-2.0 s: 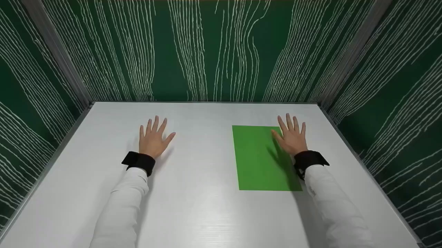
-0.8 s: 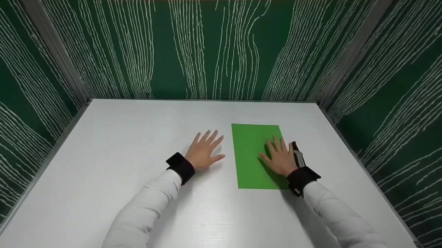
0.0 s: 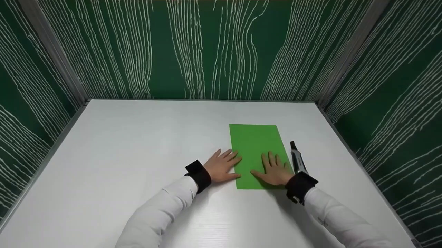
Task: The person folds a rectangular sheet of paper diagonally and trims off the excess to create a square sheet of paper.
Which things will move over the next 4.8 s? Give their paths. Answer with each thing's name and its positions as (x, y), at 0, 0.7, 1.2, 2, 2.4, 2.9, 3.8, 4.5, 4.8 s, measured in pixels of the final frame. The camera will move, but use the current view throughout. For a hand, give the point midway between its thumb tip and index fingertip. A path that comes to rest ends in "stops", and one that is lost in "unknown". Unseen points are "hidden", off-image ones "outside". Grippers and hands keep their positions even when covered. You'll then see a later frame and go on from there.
green sheet of paper: (259, 154) (239, 158) (228, 160) (223, 159) stops
left hand: (250, 165) (238, 166) unknown
right hand: (266, 161) (251, 163) (242, 168) unknown

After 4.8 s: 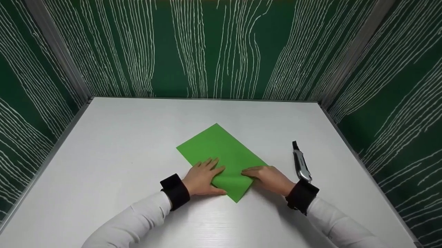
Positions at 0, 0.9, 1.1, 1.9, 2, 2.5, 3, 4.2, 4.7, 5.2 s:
green sheet of paper: (224, 158) (220, 153) (220, 153) (220, 150) stops
left hand: (234, 178) (222, 174) (223, 171) (218, 154) (219, 153) (219, 152) (222, 151) (231, 151) stops
right hand: (256, 174) (266, 171) (267, 171) (267, 161) (267, 160) (265, 158) (265, 158) (259, 154) (240, 162) (240, 162)

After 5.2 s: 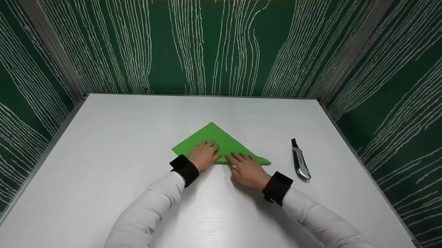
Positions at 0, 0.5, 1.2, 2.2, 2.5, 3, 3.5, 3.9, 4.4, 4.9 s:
left hand: (229, 149) (229, 148) (229, 148) (236, 165) (236, 167) (236, 169) unknown
right hand: (238, 160) (239, 160) (238, 160) (239, 160) (238, 160) (238, 160) (240, 164) (241, 167) (245, 169) (257, 169)

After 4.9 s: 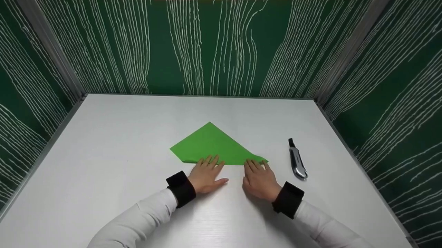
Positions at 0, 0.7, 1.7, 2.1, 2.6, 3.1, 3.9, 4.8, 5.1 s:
left hand: (234, 169) (234, 169) (234, 169) (234, 169) (234, 169) (234, 169) (234, 172) (211, 171) (203, 171)
right hand: (254, 168) (268, 170) (276, 172) (277, 172) (266, 167) (239, 167) (235, 169) unknown

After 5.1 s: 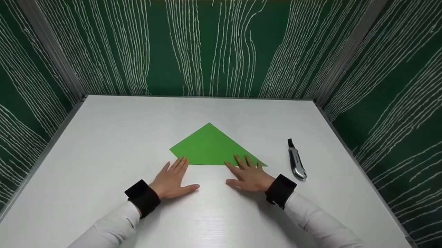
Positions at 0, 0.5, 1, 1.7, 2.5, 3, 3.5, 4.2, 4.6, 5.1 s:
green sheet of paper: (213, 147) (213, 147) (213, 147) (214, 147) (215, 146) (218, 142) (217, 141) (211, 139) (207, 139) (208, 139)

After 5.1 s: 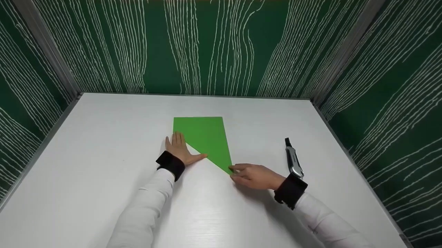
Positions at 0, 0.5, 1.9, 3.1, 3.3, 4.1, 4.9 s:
green sheet of paper: (205, 137) (205, 138) (208, 140) (210, 145) (210, 145) (209, 147) (209, 143)
right hand: (241, 176) (244, 178) (224, 152) (226, 157) unknown

